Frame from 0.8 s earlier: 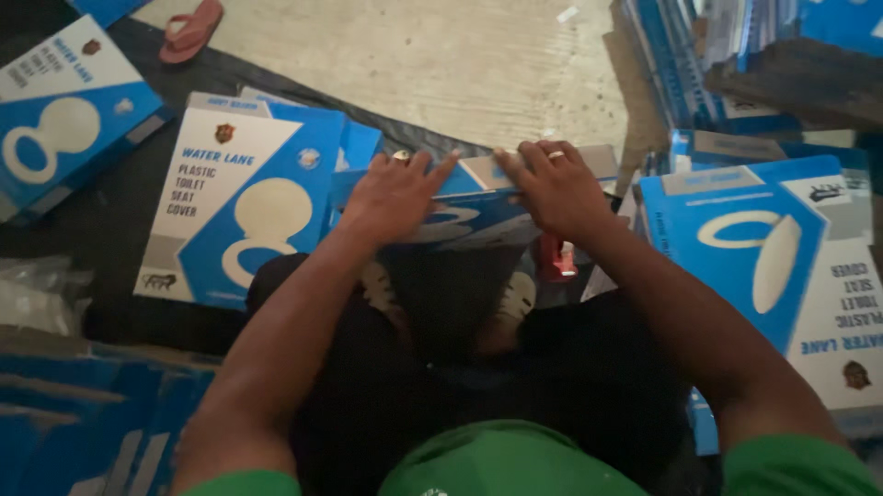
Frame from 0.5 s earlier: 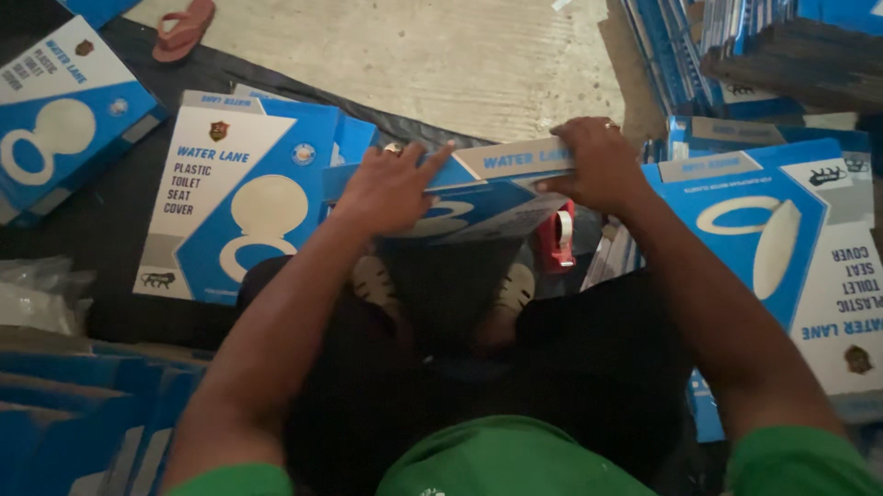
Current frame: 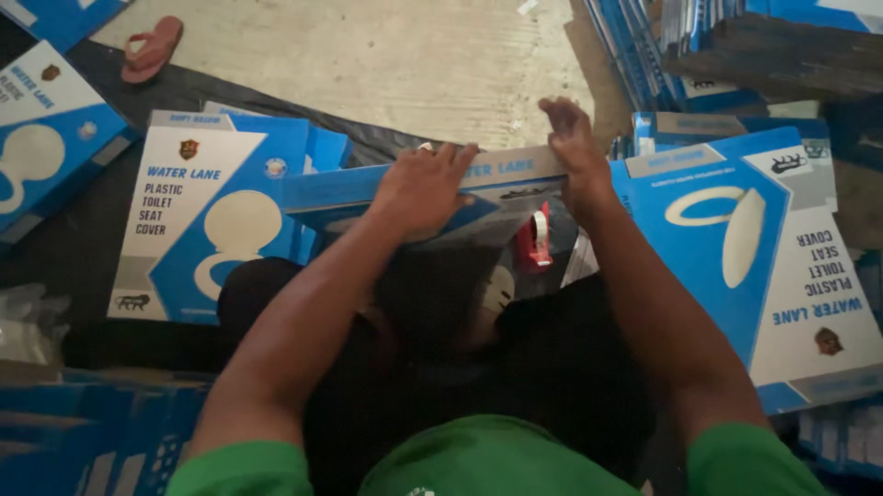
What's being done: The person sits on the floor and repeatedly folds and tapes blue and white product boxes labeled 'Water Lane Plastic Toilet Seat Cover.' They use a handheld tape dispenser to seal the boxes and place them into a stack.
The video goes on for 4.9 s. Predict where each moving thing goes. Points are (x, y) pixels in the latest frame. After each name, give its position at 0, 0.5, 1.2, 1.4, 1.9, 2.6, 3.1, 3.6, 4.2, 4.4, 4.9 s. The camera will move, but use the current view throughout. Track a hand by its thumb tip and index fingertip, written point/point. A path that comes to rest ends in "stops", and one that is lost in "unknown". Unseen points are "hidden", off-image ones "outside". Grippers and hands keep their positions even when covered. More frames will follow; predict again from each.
blue and white toilet seat cover box: (430, 197) (419, 192) (417, 195) (422, 195) (425, 187) (440, 184) (436, 189) (432, 185) (428, 190) (426, 190) (423, 179)
strip of clear tape: hidden hidden hidden hidden hidden hidden hidden (549, 267) (545, 294) (544, 296) (554, 232)
left hand: (474, 201)/(472, 141) (461, 202)/(475, 146) (476, 197)/(482, 144) (478, 194)/(491, 150) (468, 186)/(481, 146) (466, 192)/(479, 153) (462, 194)/(475, 154) (460, 191)/(471, 153) (453, 195)/(464, 158) (450, 197)/(467, 162) (460, 180)/(484, 149)
right hand: (557, 141)/(556, 99) (517, 199)/(504, 146) (517, 191)/(497, 149) (547, 177)/(535, 139) (604, 293)/(604, 288) (545, 276)/(547, 274) (544, 272)/(552, 276) (552, 270)/(553, 276) (544, 297)/(545, 303) (544, 294)/(541, 298) (566, 238)/(556, 234)

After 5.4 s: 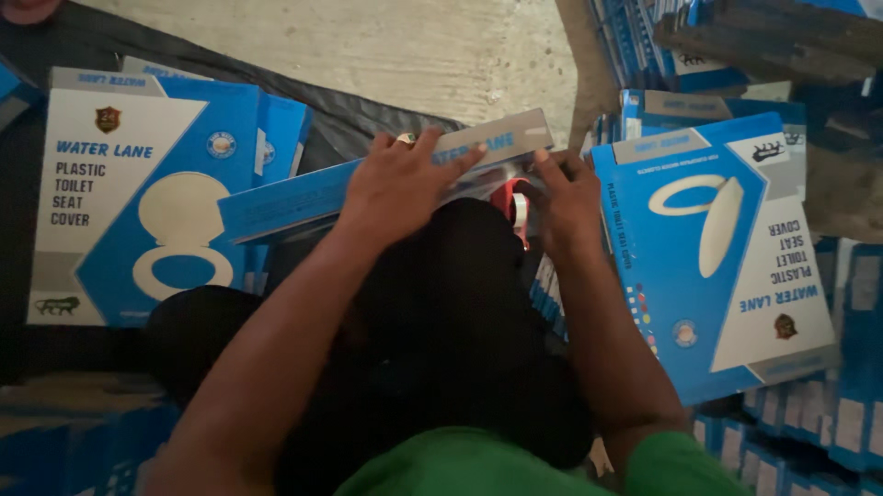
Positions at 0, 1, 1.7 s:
strip of clear tape: (535, 160) (525, 160) (516, 128)
right hand: (544, 153)/(539, 160) (524, 164)/(555, 139) (517, 112)/(531, 112)

